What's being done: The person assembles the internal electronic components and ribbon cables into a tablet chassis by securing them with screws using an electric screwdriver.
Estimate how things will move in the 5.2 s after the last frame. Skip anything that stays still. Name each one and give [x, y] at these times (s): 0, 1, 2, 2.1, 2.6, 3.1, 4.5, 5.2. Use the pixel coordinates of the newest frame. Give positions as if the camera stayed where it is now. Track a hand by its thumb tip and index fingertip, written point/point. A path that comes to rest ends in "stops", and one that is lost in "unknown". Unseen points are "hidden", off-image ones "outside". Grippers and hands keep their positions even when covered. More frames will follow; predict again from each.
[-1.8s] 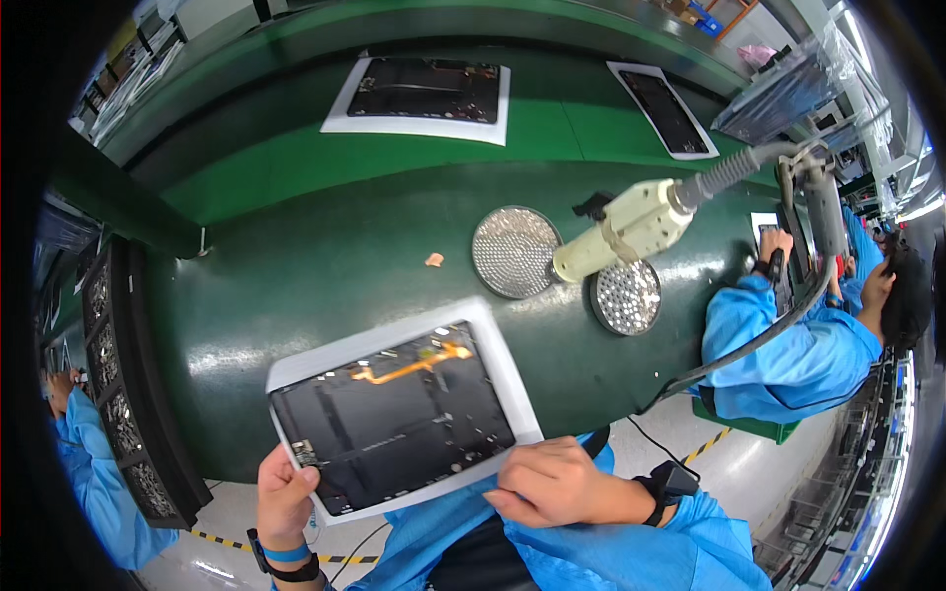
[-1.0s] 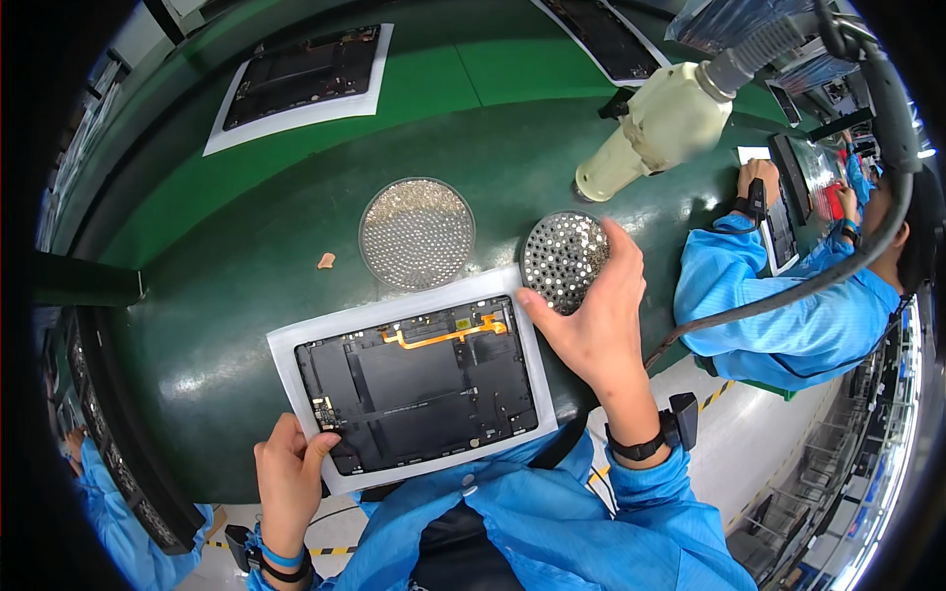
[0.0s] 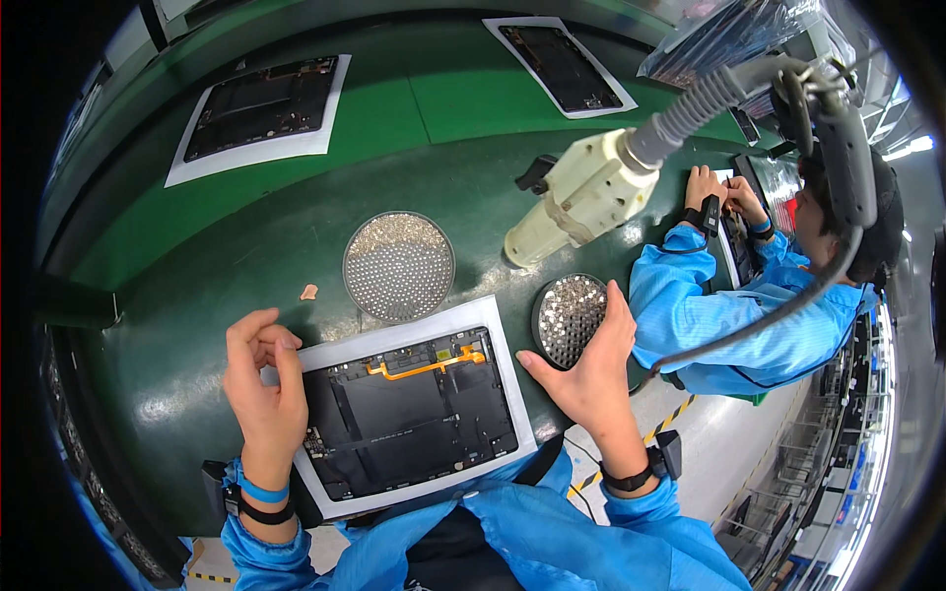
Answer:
small round perforated screw tray: [572, 321] [547, 341] [537, 352] [535, 357] [534, 358] [550, 314] [536, 291] [536, 291]
cream electric screwdriver: [588, 195] [588, 195] [588, 195] [588, 195] [588, 195] [588, 195] [603, 295] [581, 290]
left hand: [281, 336]/[275, 312] [283, 330]/[280, 314] [283, 339]/[286, 323] [286, 336]/[288, 319] [290, 338]/[290, 324] [310, 338]/[309, 323] [385, 390]/[383, 345] [380, 394]/[382, 343]
right hand: [534, 356]/[612, 285] [514, 381]/[576, 308] [504, 393]/[572, 323] [498, 403]/[568, 329] [500, 409]/[564, 331] [529, 365]/[574, 283] [596, 346]/[650, 260] [587, 341]/[620, 248]

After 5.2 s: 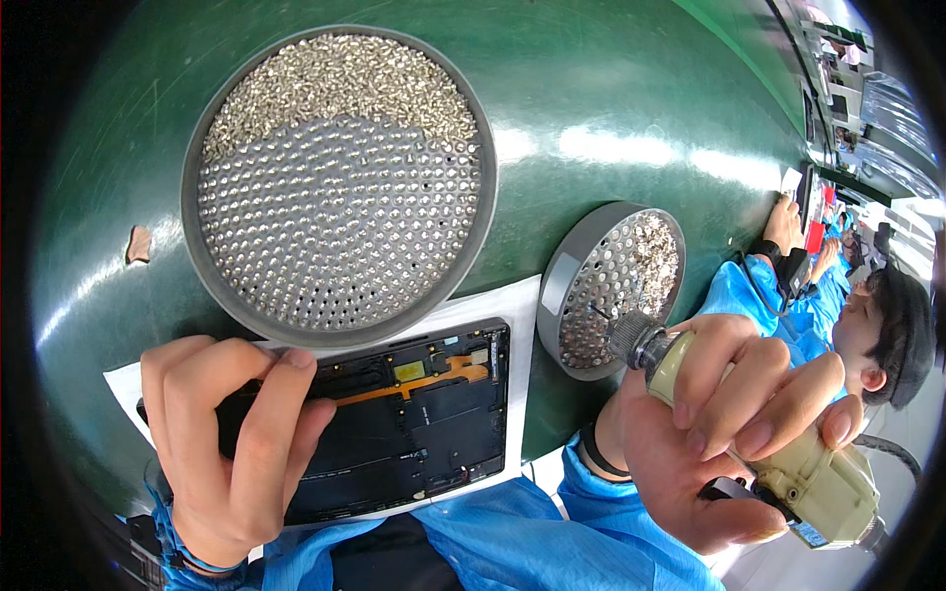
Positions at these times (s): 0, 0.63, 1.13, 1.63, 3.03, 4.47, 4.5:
cream electric screwdriver: [754, 431] [755, 506] [696, 489] [681, 490] [723, 581] outside outside
left hand: [302, 406]/[301, 347] [309, 406]/[297, 346] [307, 419]/[300, 351] [306, 416]/[298, 351] [278, 423]/[277, 391] [270, 437]/[261, 393] [269, 437]/[260, 393]

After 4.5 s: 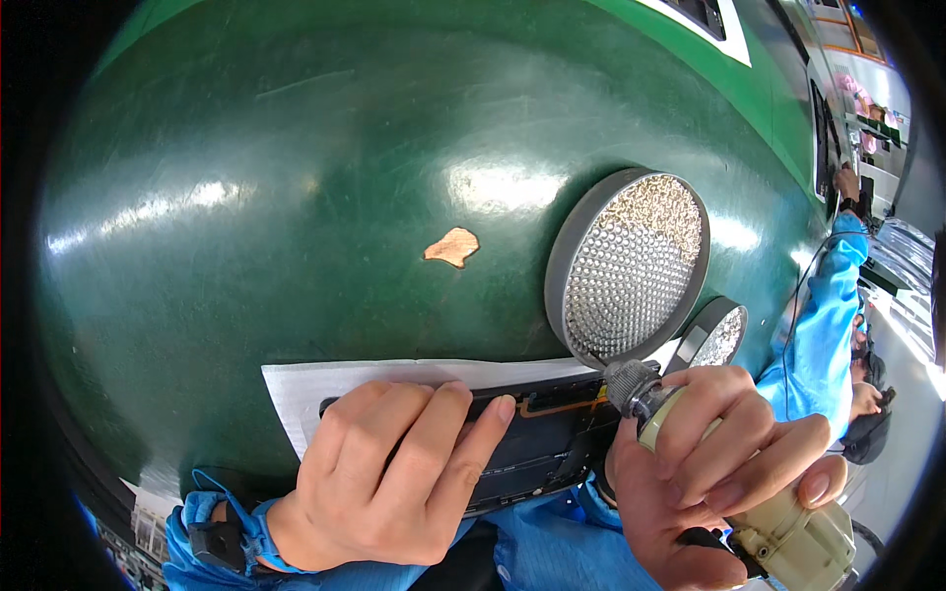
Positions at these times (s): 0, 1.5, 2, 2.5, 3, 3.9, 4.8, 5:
cream electric screwdriver: [739, 480] [631, 540] [735, 548] [745, 484] [735, 488] [664, 538] outside outside
left hand: [462, 442]/[484, 404] [487, 425]/[490, 408] [484, 437]/[494, 411] [463, 443]/[480, 412] [468, 445]/[481, 412] [496, 434]/[493, 403] [461, 443]/[495, 412] [367, 456]/[408, 409]
right hand: outside/[858, 484] outside outside/[820, 575] [746, 590]/[825, 484] outside/[845, 508] outside outside/[775, 590] outside/[822, 468]

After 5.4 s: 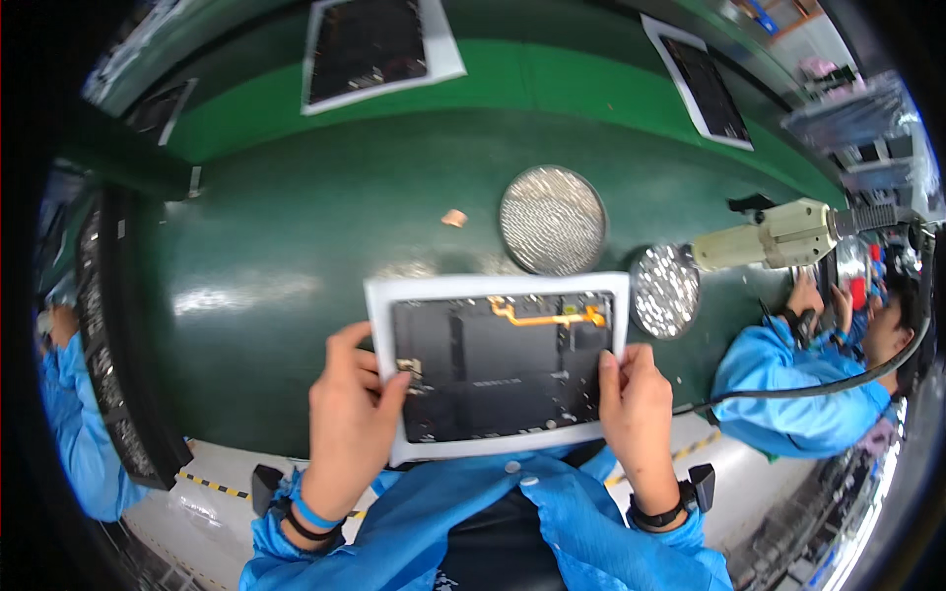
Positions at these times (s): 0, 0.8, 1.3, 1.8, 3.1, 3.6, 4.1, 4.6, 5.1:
black tablet chassis on white sheet: [500, 365] [252, 63] [213, 99] stops
black tablet chassis on white sheet: [370, 46] [370, 46] [386, 49] [379, 44] [527, 362] [544, 364] stops
cream electric screwdriver: [769, 239] [769, 239] [769, 239] [769, 239] [769, 239] [798, 210] [767, 340] [751, 325] [750, 325]
left hand: [400, 379]/[374, 329] [346, 242]/[342, 218] [370, 257]/[374, 231] [366, 224]/[382, 184] [415, 383]/[388, 343] [525, 321]/[541, 280] [510, 330]/[521, 295] stops
right hand: [611, 364]/[627, 366] [336, 34]/[351, 34] [440, 46]/[463, 29] [463, 43]/[483, 50] [618, 367]/[631, 375] [767, 187]/[800, 213] [772, 326]/[791, 292] [752, 344]/[768, 275] [743, 345]/[768, 279]

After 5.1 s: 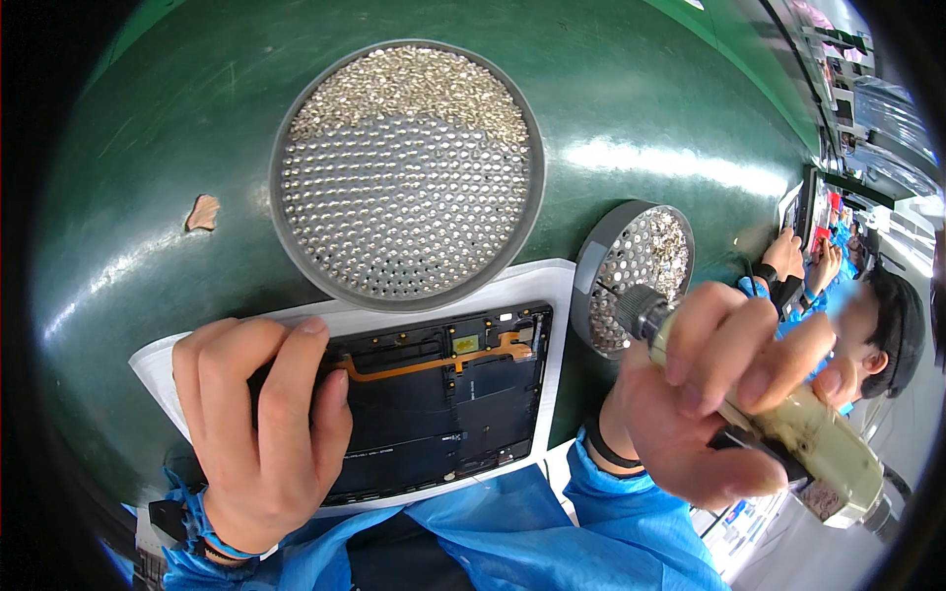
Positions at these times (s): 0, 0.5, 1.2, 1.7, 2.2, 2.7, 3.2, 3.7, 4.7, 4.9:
cream electric screwdriver: [761, 402] [720, 444] [711, 466] outside outside [667, 572] [545, 485] [549, 454] [449, 542] [457, 542]
left hand: [319, 378]/[314, 322] [357, 389]/[325, 320] [356, 384]/[324, 314] [360, 385]/[349, 359] [347, 398]/[353, 360] [336, 411]/[340, 357] [344, 411]/[334, 363] [347, 409]/[337, 366] [368, 398]/[350, 369] [373, 394]/[350, 369]
right hand: [743, 553]/[838, 389] outside/[808, 418] outside/[820, 418] [785, 446]/[826, 412] [681, 562]/[862, 389] outside/[858, 487] outside/[816, 531] outside/[824, 488] unknown

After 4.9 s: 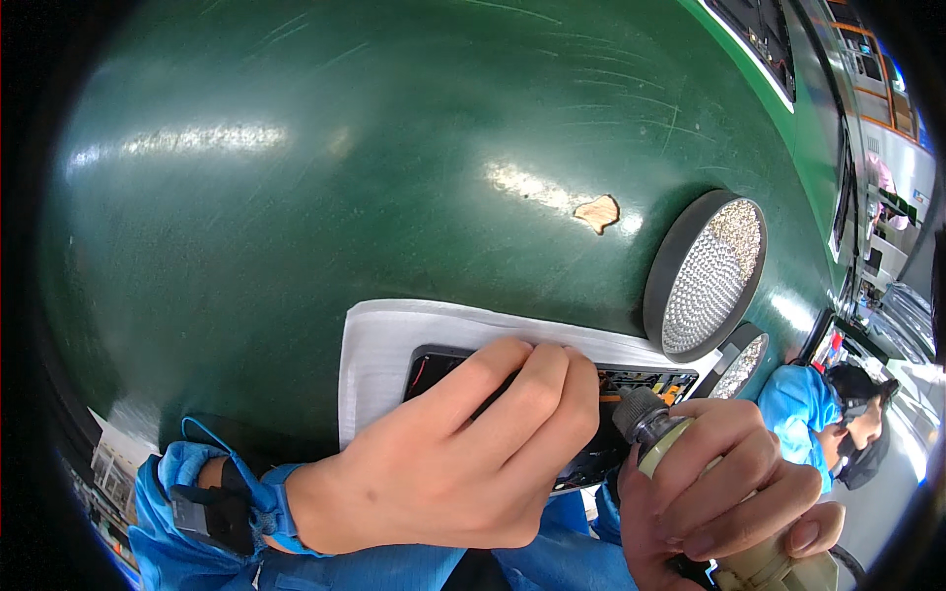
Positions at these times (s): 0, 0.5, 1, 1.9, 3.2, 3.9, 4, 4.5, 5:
black tablet chassis on white sheet: [584, 421] [584, 421] [584, 421] [584, 421] [584, 421] outside outside hidden hidden
cream electric screwdriver: [717, 510] [782, 498] [795, 451] [732, 501] [885, 472] stops
left hand: [546, 408]/[555, 384] [524, 432]/[568, 382] [526, 422]/[548, 382] [535, 427]/[565, 387] [383, 423]/[437, 365] [202, 578]/[189, 430] unknown
right hand: outside/[803, 525] outside/[850, 506] [795, 562]/[869, 438] outside/[853, 537] [713, 530]/[785, 429] [752, 458]/[737, 466] [786, 404]/[769, 414] unknown

